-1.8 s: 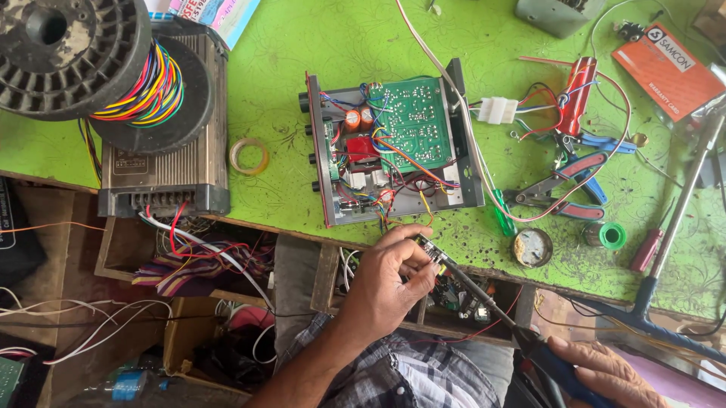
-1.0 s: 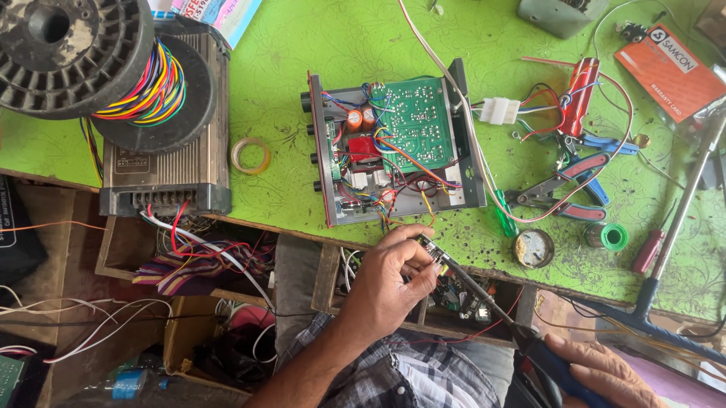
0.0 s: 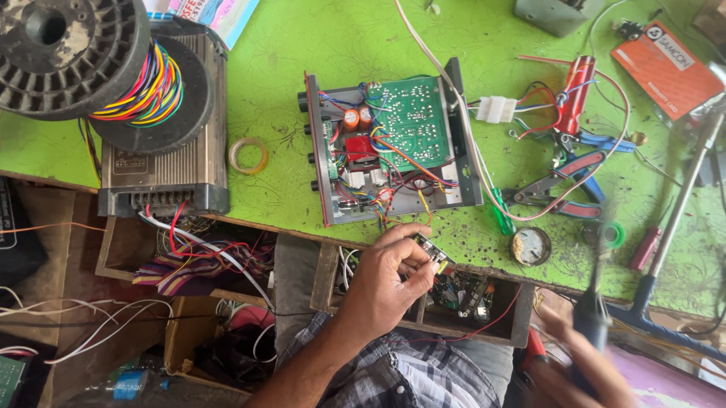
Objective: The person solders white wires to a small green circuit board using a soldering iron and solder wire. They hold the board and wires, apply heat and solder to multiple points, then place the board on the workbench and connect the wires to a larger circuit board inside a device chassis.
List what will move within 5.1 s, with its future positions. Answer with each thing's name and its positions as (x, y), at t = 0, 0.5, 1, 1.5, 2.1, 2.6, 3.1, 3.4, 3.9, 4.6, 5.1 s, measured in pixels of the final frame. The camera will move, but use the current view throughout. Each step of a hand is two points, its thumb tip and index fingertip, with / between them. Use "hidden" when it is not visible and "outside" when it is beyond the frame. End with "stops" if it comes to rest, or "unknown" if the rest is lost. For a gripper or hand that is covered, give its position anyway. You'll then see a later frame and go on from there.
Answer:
blue-handled soldering iron: (591, 315) (514, 234) (508, 228) (504, 231) (504, 234) (504, 237) (533, 249) (619, 326) (543, 348) (532, 342) (544, 351)
left hand: (434, 269)/(426, 271) (427, 269)/(421, 254) (420, 270)/(423, 252) (435, 270)/(430, 258) (430, 266)/(422, 267) (432, 264)/(422, 265) (435, 264)/(425, 264) stops
right hand: (546, 345)/(552, 322) (435, 271)/(451, 250) (431, 271)/(446, 246) (433, 270)/(445, 247) (427, 268)/(443, 251) (429, 271)/(445, 254) (476, 286)/(482, 267) (596, 361)/(605, 338) (591, 373)/(567, 347) outside/(575, 366) (601, 394)/(579, 358)

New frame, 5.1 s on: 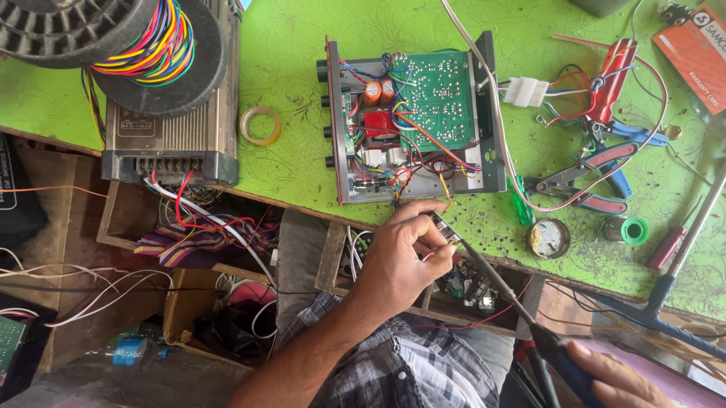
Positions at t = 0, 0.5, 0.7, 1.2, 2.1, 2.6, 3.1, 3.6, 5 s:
blue-handled soldering iron: (549, 345) (545, 343) (602, 303) (527, 204) (536, 174) (535, 175) (603, 186) (600, 217) outside
small green circuit board: (444, 228) (444, 228) (446, 228) (445, 230) (450, 229) (456, 233) (479, 194) (473, 221) (416, 245)
white wire with red stripe: hidden hidden hidden hidden hidden hidden (460, 266) (456, 269) (402, 275)
white wire with red stripe: hidden hidden hidden hidden (431, 212) (434, 208) (409, 241) (394, 238) (374, 249)
left hand: (450, 250)/(441, 252) (451, 251)/(440, 252) (450, 251)/(439, 250) (437, 229)/(427, 229) (434, 219)/(427, 209) (449, 214)/(439, 204) (434, 347)/(421, 319) (426, 312)/(421, 282) (403, 278)/(389, 261)
right hand: (605, 389)/(585, 353) (601, 375)/(578, 340) (525, 334)/(545, 306) (441, 252)/(456, 220) (430, 260)/(466, 201) (430, 265)/(468, 204) (459, 216)/(513, 190) (460, 221)/(506, 227) outside

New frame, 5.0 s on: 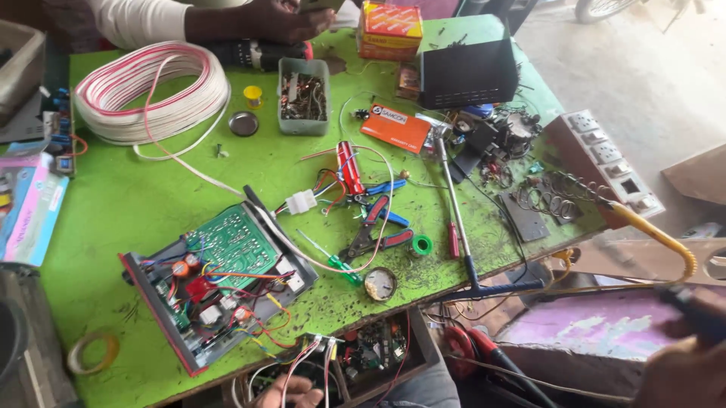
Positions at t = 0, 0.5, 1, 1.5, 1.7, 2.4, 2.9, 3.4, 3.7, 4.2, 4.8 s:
blue-handled soldering iron: (694, 308) (676, 281) (659, 254) hidden hidden hidden hidden hidden hidden hidden hidden
small green circuit board: (323, 343) (329, 333) (303, 358) (319, 361) (309, 339) (128, 337) (288, 355) (313, 367) hidden hidden hidden
white wire with red stripe: (327, 380) (339, 362) (301, 397) (312, 397) (313, 380) (251, 396) (314, 399) (393, 361) (339, 350) (330, 342) (332, 344)
white wire with red stripe: (289, 374) (320, 364) (272, 389) (294, 393) (294, 378) (245, 401) (299, 404) (401, 368) (356, 380) (327, 347) (330, 351)
left hand: (327, 382)/(311, 375) (355, 380)/(360, 384) (326, 388)/(346, 370) outside/(304, 383) outside/(319, 362) (205, 366)/(194, 352) outside (341, 391)/(285, 342) (353, 360)/(302, 313) (327, 360)/(324, 355) (331, 362)/(331, 350)
right hand: (633, 299)/(664, 279) (438, 329)/(442, 310) (609, 268)/(629, 252) (437, 328)/(440, 317) (434, 321)/(436, 313) (434, 314)/(435, 312) (437, 303)/(441, 307) (379, 317)/(367, 330) (339, 327)/(326, 325) (341, 325)/(332, 325) (346, 325)/(336, 319)

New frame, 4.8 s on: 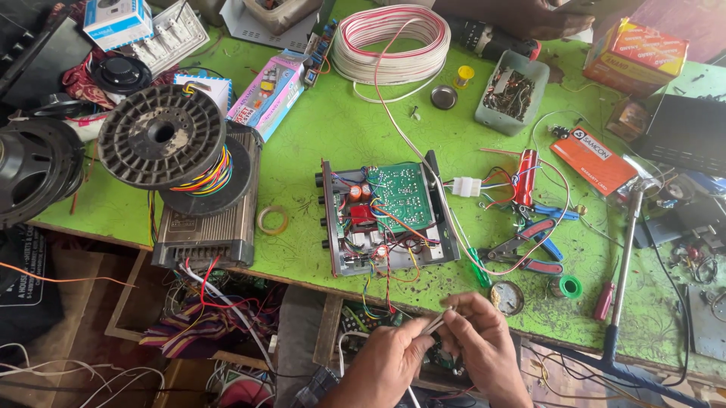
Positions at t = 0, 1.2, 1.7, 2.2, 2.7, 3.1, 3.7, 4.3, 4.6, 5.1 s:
white wire with red stripe: (432, 324) (433, 281) (398, 333) (440, 241) (443, 246) (448, 244) (340, 299) (358, 314) (362, 316) (364, 305)
white wire with red stripe: (428, 329) (428, 284) (399, 356) (389, 337) (363, 320) (373, 323) (333, 323) (350, 329) (354, 328) (355, 327)
left hand: (431, 338)/(432, 328) (431, 288)/(424, 280) (435, 232)/(431, 231) (440, 242)/(435, 238) (441, 251)/(430, 242) (456, 252)/(448, 242) (433, 212)/(431, 215) (452, 218)/(450, 215) (456, 215)/(454, 211) (443, 216)/(441, 212)
right hand: (450, 317)/(442, 306) (456, 273)/(454, 267) (474, 246)/(475, 228) (458, 250)/(448, 235) (467, 257)/(452, 249) (459, 250)/(459, 243) (464, 242)/(464, 231) (469, 239)/(466, 226) (472, 238)/(466, 226) (464, 230)/(461, 213)

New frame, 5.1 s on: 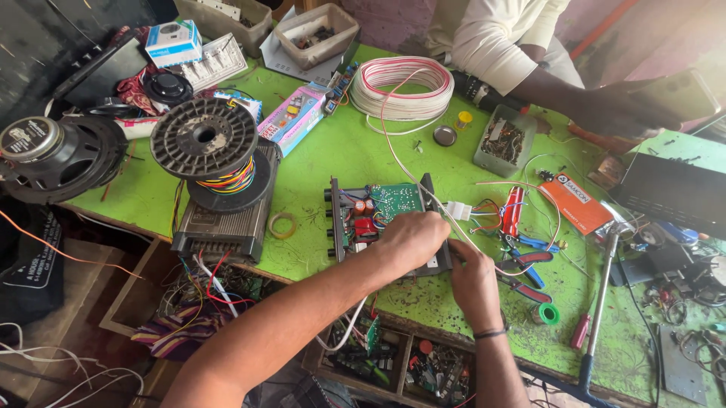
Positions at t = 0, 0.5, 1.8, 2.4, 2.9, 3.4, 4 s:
white wire with red stripe: (354, 317) (342, 313) (439, 331) (407, 322) (423, 300) (454, 318) (462, 311)
white wire with red stripe: (344, 338) hidden hidden (394, 346) (408, 308) (453, 330) (476, 322)
left hand: (435, 240)/(433, 236) (444, 212)/(424, 203) (496, 227)/(482, 199) (425, 260)/(420, 252) (435, 244)/(430, 243) (455, 239)/(445, 238) (462, 236)/(451, 236)
right hand: (453, 254)/(451, 239) (453, 255)/(449, 248) (447, 332)/(429, 322) (456, 291)/(456, 282) (466, 256)/(466, 245) (465, 256)/(462, 245) (475, 254)/(476, 245)

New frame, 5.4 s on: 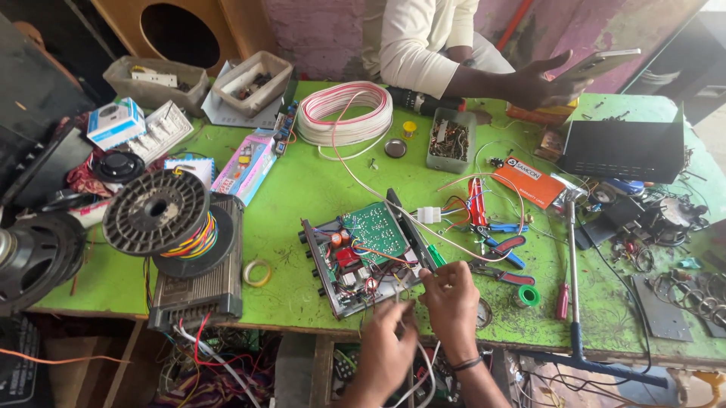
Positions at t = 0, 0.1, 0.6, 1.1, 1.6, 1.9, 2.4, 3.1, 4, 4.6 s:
white wire with red stripe: (411, 297) (410, 293) (408, 276) (424, 262) (410, 266) (429, 298) (430, 296) (434, 293) (436, 293) (439, 296)
white wire with red stripe: (430, 368) (430, 369) (441, 351) (432, 350) (427, 349) (422, 328) (360, 311) (384, 321) (359, 335) (345, 349)
left hand: (417, 324)/(413, 305) (427, 330)/(419, 303) (419, 310)/(416, 295) (420, 303)/(423, 281) (422, 299)/(412, 284) (399, 261)/(394, 245) (315, 248)/(317, 251) (347, 276)/(339, 269) (328, 278)/(325, 280) (314, 267)/(298, 255)
right hand: (425, 274)/(438, 277) (424, 272)/(437, 273) (442, 262)/(434, 245) (438, 252)/(433, 249) (437, 252)/(431, 249) (439, 249)/(433, 244) (438, 244)/(430, 240) (443, 229)/(441, 223) (442, 236)/(443, 233) (435, 231)/(440, 225)

